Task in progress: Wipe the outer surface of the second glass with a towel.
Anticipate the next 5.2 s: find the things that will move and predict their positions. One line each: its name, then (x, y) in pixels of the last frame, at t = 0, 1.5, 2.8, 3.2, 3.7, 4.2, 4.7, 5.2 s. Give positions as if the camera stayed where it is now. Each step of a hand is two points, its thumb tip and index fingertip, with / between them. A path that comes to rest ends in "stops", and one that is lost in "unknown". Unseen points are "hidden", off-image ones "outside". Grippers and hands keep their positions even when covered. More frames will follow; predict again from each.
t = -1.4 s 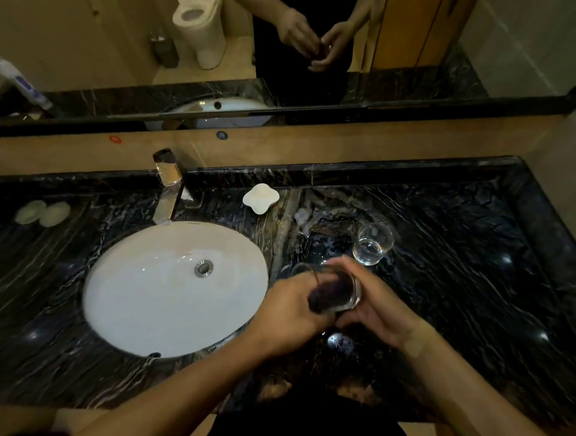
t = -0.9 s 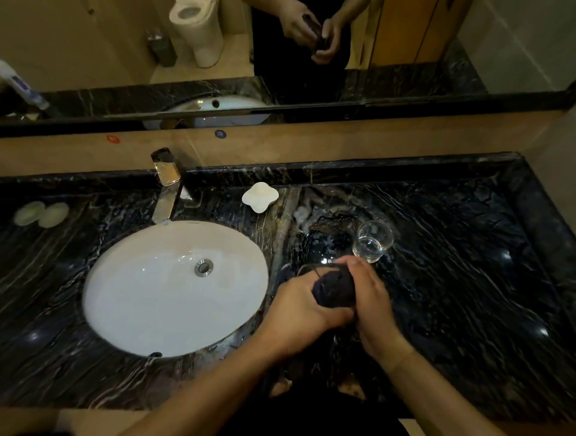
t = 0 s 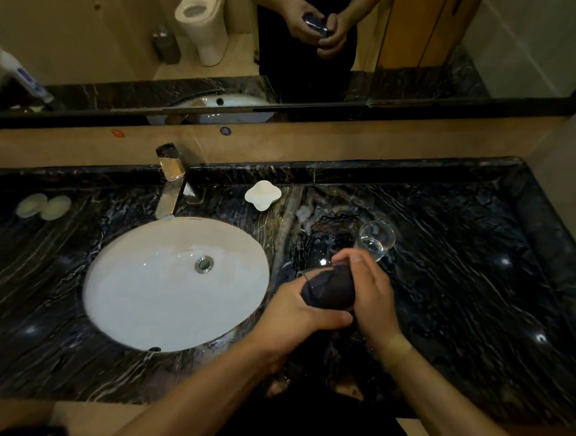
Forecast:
clear drinking glass: (329, 284) (326, 280) (336, 307) (326, 287) (333, 304) (330, 289) (348, 306) (347, 263)
dark navy towel: (328, 289) (322, 283) (347, 309) (322, 295) (332, 317) (326, 307) (321, 287) (322, 258)
left hand: (349, 321)/(348, 274) (334, 305)/(340, 268) (328, 325)/(362, 297) (336, 310)/(343, 272) (327, 331)/(353, 297) (340, 329)/(350, 283) (292, 290)/(317, 289) (346, 282)/(330, 241)
right hand: (354, 256)/(334, 262) (338, 255)/(321, 256) (317, 266)/(320, 300) (331, 256)/(320, 255) (320, 265)/(311, 292) (310, 328)/(309, 267) (355, 348)/(320, 295) (326, 249)/(338, 235)

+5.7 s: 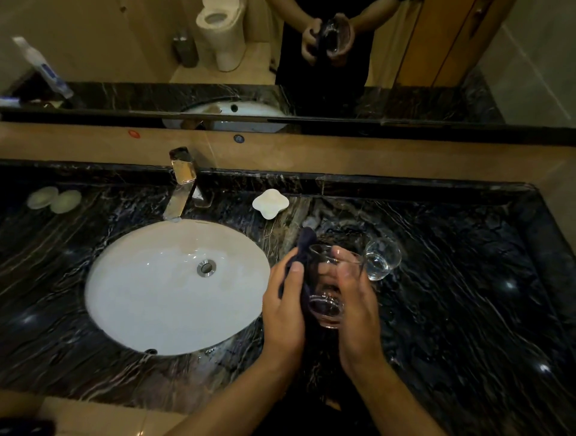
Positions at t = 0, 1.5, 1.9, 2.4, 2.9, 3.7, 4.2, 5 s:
clear drinking glass: (331, 286) (345, 276) (344, 276) (321, 291) (349, 273) (333, 268) (330, 274) (342, 267)
dark navy towel: (300, 265) (319, 249) (322, 288) (299, 268) (322, 284) (309, 263) (299, 275) (306, 277)
left hand: (299, 258)/(306, 246) (319, 263)/(322, 236) (326, 306)/(328, 276) (284, 254)/(295, 241) (328, 302)/(329, 268) (304, 253)/(308, 229) (308, 293)/(301, 258) (310, 282)/(314, 258)
right hand: (334, 268)/(327, 251) (331, 254)/(326, 252) (373, 249)/(327, 258) (354, 255)/(328, 248) (377, 239)/(334, 245) (333, 257)/(330, 242) (349, 250)/(320, 255) (335, 242)/(326, 233)

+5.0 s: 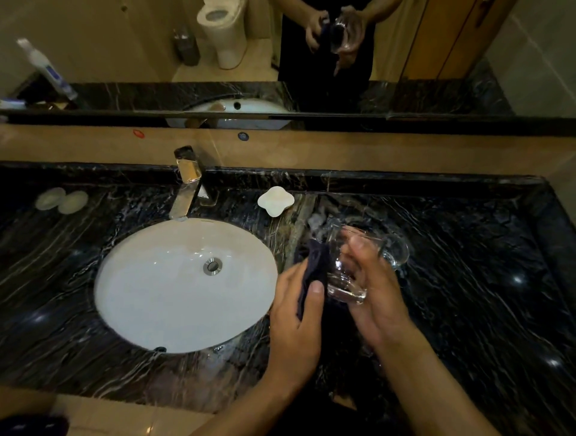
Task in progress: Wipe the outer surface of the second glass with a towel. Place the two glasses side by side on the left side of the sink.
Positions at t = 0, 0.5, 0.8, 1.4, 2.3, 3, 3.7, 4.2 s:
clear drinking glass: (351, 263) (328, 286) (359, 252) (322, 282) (353, 286) (369, 308) (385, 331) (439, 383)
dark navy towel: (315, 274) (299, 301) (324, 272) (313, 336) (302, 356) (279, 196) (266, 200) (266, 200)
left hand: (319, 279)/(322, 255) (310, 254)/(325, 259) (342, 291)/(334, 256) (298, 265)/(334, 265) (300, 315)/(324, 331) (271, 208)/(282, 189) (363, 277)/(366, 222) (393, 277)/(386, 239)
right hand: (344, 239)/(333, 230) (318, 283)/(317, 246) (355, 238)/(360, 226) (300, 308)/(321, 249) (321, 306)/(353, 254) (340, 315)/(374, 289) (353, 330)/(396, 312) (407, 376)/(452, 362)

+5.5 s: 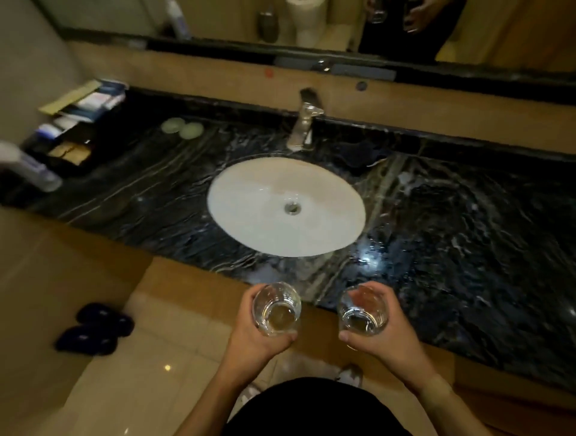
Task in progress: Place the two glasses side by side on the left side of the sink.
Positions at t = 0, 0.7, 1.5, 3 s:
clear drinking glass: (362, 312) (148, 345) (96, 219) (147, 129)
clear drinking glass: (276, 309) (51, 388) (22, 271) (123, 124)
left hand: (297, 341)/(273, 290) (79, 407)/(38, 368) (41, 278)/(14, 258) (126, 139)/(123, 111)
right hand: (338, 341)/(357, 289) (131, 390)/(146, 322) (84, 248)/(89, 205) (130, 136)/(156, 120)

